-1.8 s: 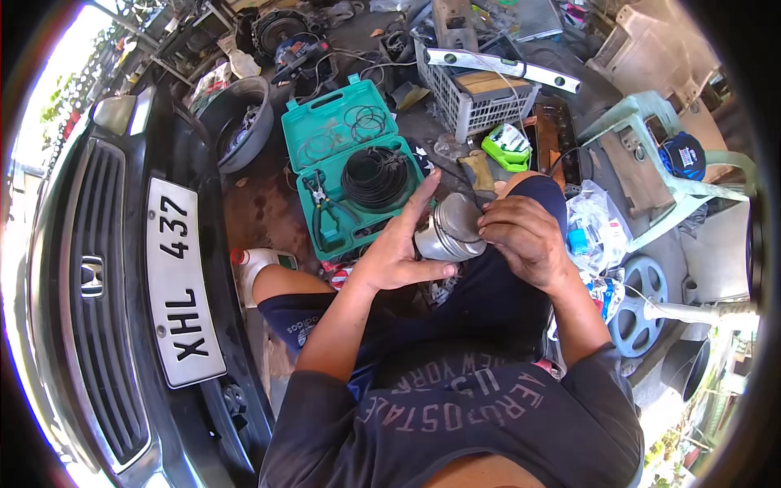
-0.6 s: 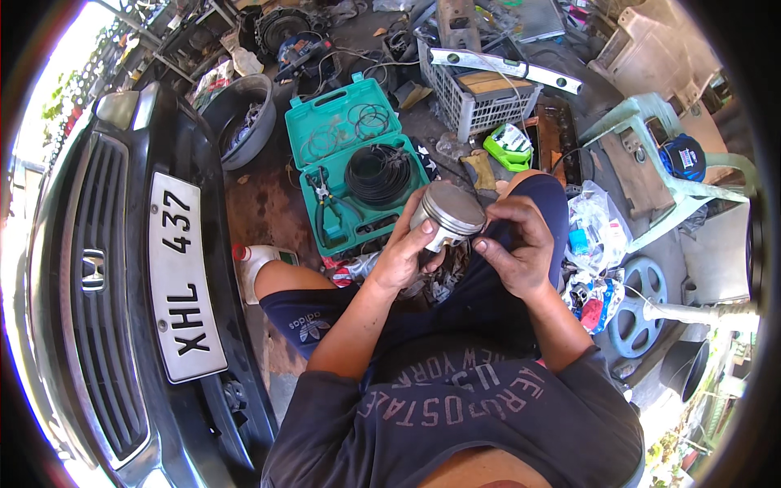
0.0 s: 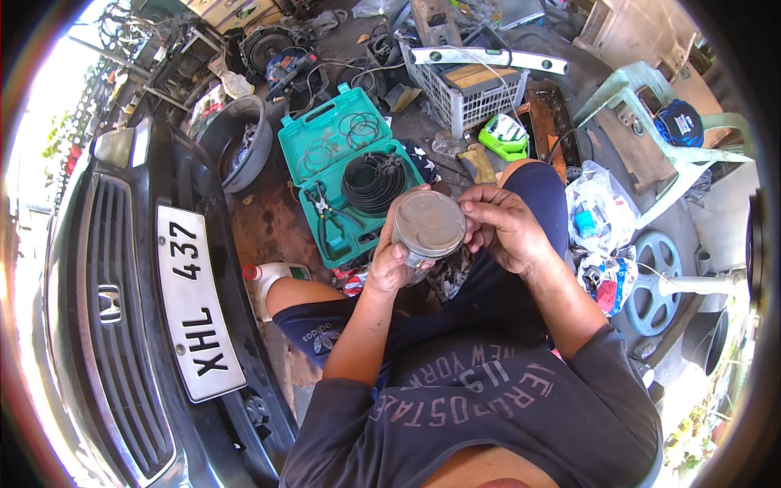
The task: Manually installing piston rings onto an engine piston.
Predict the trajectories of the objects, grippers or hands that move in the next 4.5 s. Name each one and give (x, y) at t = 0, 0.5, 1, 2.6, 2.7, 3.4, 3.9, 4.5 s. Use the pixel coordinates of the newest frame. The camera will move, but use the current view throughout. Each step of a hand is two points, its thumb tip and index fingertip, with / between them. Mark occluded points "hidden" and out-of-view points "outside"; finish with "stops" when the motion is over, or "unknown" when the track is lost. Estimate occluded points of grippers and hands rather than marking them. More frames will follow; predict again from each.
metal engine piston with connecting rod: (428, 226) (390, 215) (378, 217) (385, 200) (385, 199) (368, 214) (365, 216) (341, 259)
left hand: (400, 249)/(423, 188) (346, 237)/(405, 183) (328, 235)/(392, 196) (354, 211)/(395, 189) (352, 210)/(398, 189) (329, 216)/(385, 185) (313, 226)/(366, 191) (301, 264)/(354, 218)
right hand: (467, 204)/(459, 204) (429, 224)/(425, 204) (398, 254)/(415, 189) (408, 211)/(406, 187) (407, 212)/(403, 190) (389, 235)/(407, 199) (398, 222)/(400, 211) (572, 260)/(573, 256)

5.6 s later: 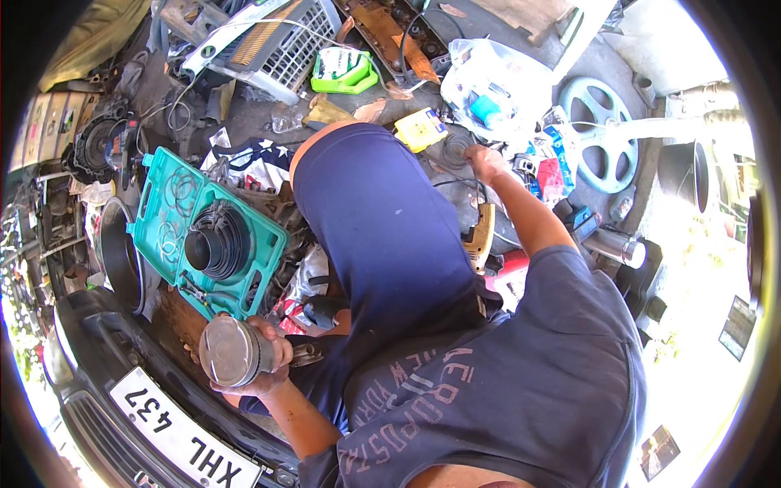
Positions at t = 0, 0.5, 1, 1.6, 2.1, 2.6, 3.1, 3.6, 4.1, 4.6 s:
metal engine piston with connecting rod: (236, 351) (236, 344) (233, 335) (248, 321) (253, 317) (264, 311) (277, 312) (301, 277) (314, 256) (310, 249)
thin metal piston ring: hidden hidden (488, 28) (337, 43) (309, 56) (379, 176) (393, 181) (385, 205) (375, 214) (370, 225)
left hand: (210, 394)/(224, 309) (209, 386)/(221, 306) (206, 377)/(227, 298) (220, 364)/(246, 280) (223, 359)/(245, 280) (230, 354)/(263, 273) (250, 350)/(262, 271) (298, 299)/(289, 244) (327, 271)/(305, 231) (319, 260)/(302, 225)
right hand: (470, 161)/(468, 159) (480, 143)/(481, 144) (520, 43)/(513, 26) (389, 29)/(384, 17) (351, 47)/(347, 34) (407, 216)/(385, 212) (378, 161)/(357, 143) (374, 169)/(369, 161) (364, 182)/(361, 171) (355, 192)/(353, 185)

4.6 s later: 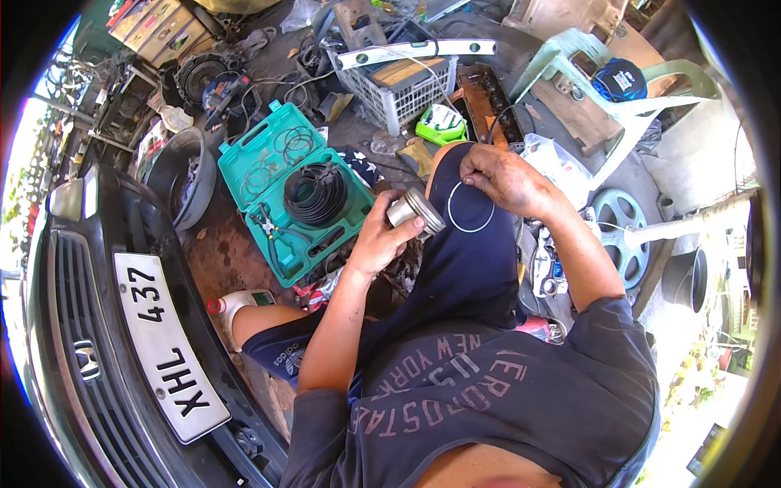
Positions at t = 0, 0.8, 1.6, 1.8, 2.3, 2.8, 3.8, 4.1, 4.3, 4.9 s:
metal engine piston with connecting rod: (415, 213) (422, 221) (411, 220) (408, 217) (408, 217) (405, 227) (408, 271) (405, 278) (405, 287) (409, 297)
thin metal piston ring: (471, 206) (438, 217) (422, 218) (415, 213) (416, 213) (423, 224) (425, 271) (415, 280) (417, 289) (424, 297)
left hand: (425, 218)/(411, 199) (424, 229)/(418, 201) (389, 216)/(410, 197) (374, 211)/(404, 195) (376, 211)/(404, 194) (399, 239)/(409, 198) (400, 303)/(415, 235) (390, 302)/(418, 242) (394, 323)/(415, 252) (410, 333)/(414, 258)
right hand: (471, 181)/(472, 176) (439, 194)/(437, 188) (428, 190)/(426, 192) (429, 188)/(421, 190) (425, 184)/(412, 192) (434, 190)/(423, 194) (426, 228)/(428, 230) (428, 236)/(419, 231) (435, 251)/(424, 245) (441, 261)/(433, 256)

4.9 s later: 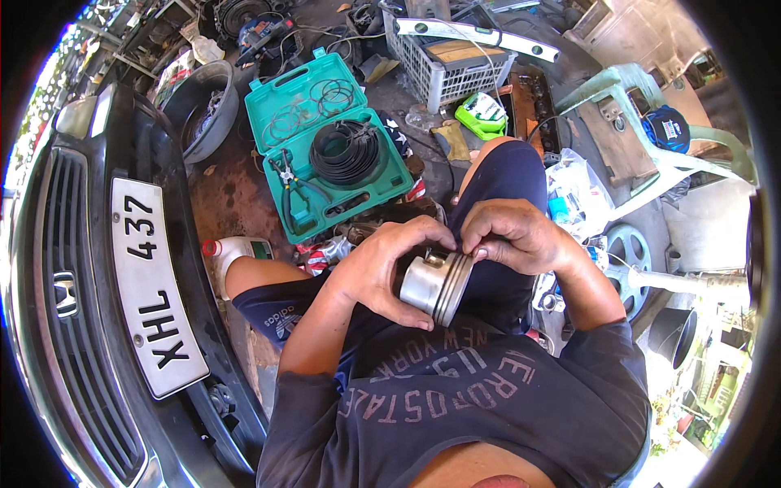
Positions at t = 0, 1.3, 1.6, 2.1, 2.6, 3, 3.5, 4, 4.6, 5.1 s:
metal engine piston with connecting rod: (436, 285) (422, 295) (421, 295) (429, 281) (438, 267) (439, 271) (434, 293) (427, 277) (422, 216) (427, 210)
thin metal piston ring: (450, 289) (433, 298) (432, 299) (446, 284) (457, 266) (456, 279) (448, 301) (442, 281) (436, 210) (440, 200)
left hand: (427, 323)/(451, 246) (403, 340)/(435, 251) (403, 345)/(441, 256) (428, 324)/(437, 233) (441, 301)/(439, 224) (437, 303)/(440, 226) (428, 323)/(445, 238) (425, 318)/(437, 228) (439, 267)/(412, 186) (451, 256)/(414, 180)
right hand: (476, 256)/(470, 249) (456, 262)/(451, 262) (449, 260)/(445, 261) (466, 237)/(458, 233) (471, 246)/(462, 229) (476, 260)/(466, 254) (467, 280)/(460, 268) (457, 246)/(449, 238) (436, 246)/(429, 181) (434, 228)/(426, 171)

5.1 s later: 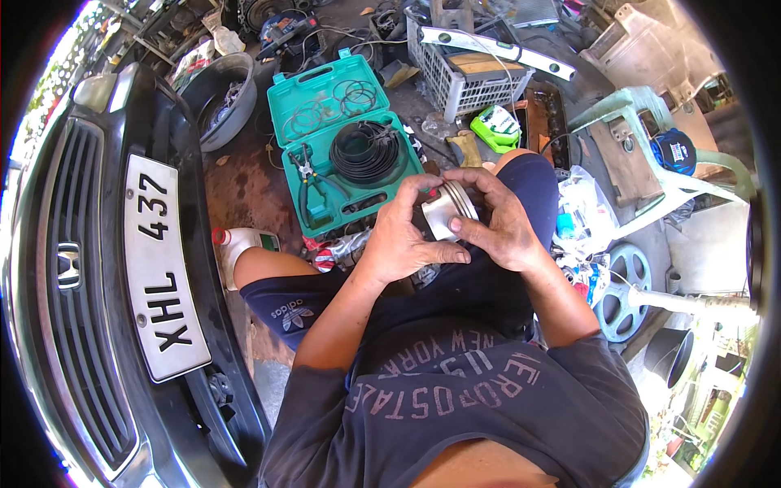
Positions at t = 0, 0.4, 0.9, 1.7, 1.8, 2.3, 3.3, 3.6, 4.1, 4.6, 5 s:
metal engine piston with connecting rod: (448, 212) (445, 208) (448, 207) (420, 170) (420, 169) (410, 169) (366, 220) (372, 218) (367, 223) stops
left hand: (467, 258)/(438, 183) (466, 255)/(435, 181) (459, 232)/(431, 183) (420, 183)/(414, 158) (407, 175)/(418, 159) (365, 161)/(427, 165) (330, 222)/(380, 201) stops
right hand: (454, 229)/(450, 175) (463, 236)/(448, 169) (460, 245)/(447, 167) (455, 199)/(450, 153) (451, 189)/(448, 153) (442, 185)/(441, 155) (527, 251)/(527, 248) (527, 252)/(528, 250) (530, 250)/(531, 250) (527, 248)/(528, 246) (520, 249)/(523, 248)

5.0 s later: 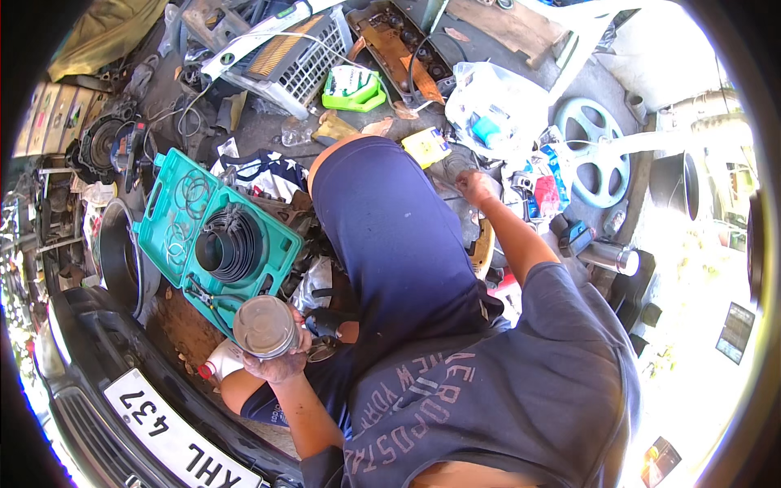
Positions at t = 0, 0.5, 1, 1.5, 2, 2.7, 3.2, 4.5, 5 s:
metal engine piston with connecting rod: (267, 328) (266, 329) (267, 329) (271, 322) (304, 338) (249, 325) (242, 320) (233, 356) (230, 366)
flat metal piston ring: hidden (472, 166) (475, 176) (435, 184) (326, 210) (210, 293) (208, 287) (213, 301) (209, 310)
left hand: (238, 359)/(264, 297) (240, 362)/(263, 298) (241, 362)/(265, 299) (245, 354)/(269, 295) (277, 388)/(284, 254) (214, 313)/(215, 299) (205, 315)/(217, 302) (232, 344)/(201, 331) (233, 345)/(203, 337)
right hand: (456, 185)/(460, 181) (464, 175)/(464, 173) (467, 170)/(466, 169) (468, 158)/(468, 154) (356, 166)/(353, 157) (192, 274)/(181, 277) (203, 259)/(200, 258) (453, 147)/(452, 133) (463, 180)/(462, 178)

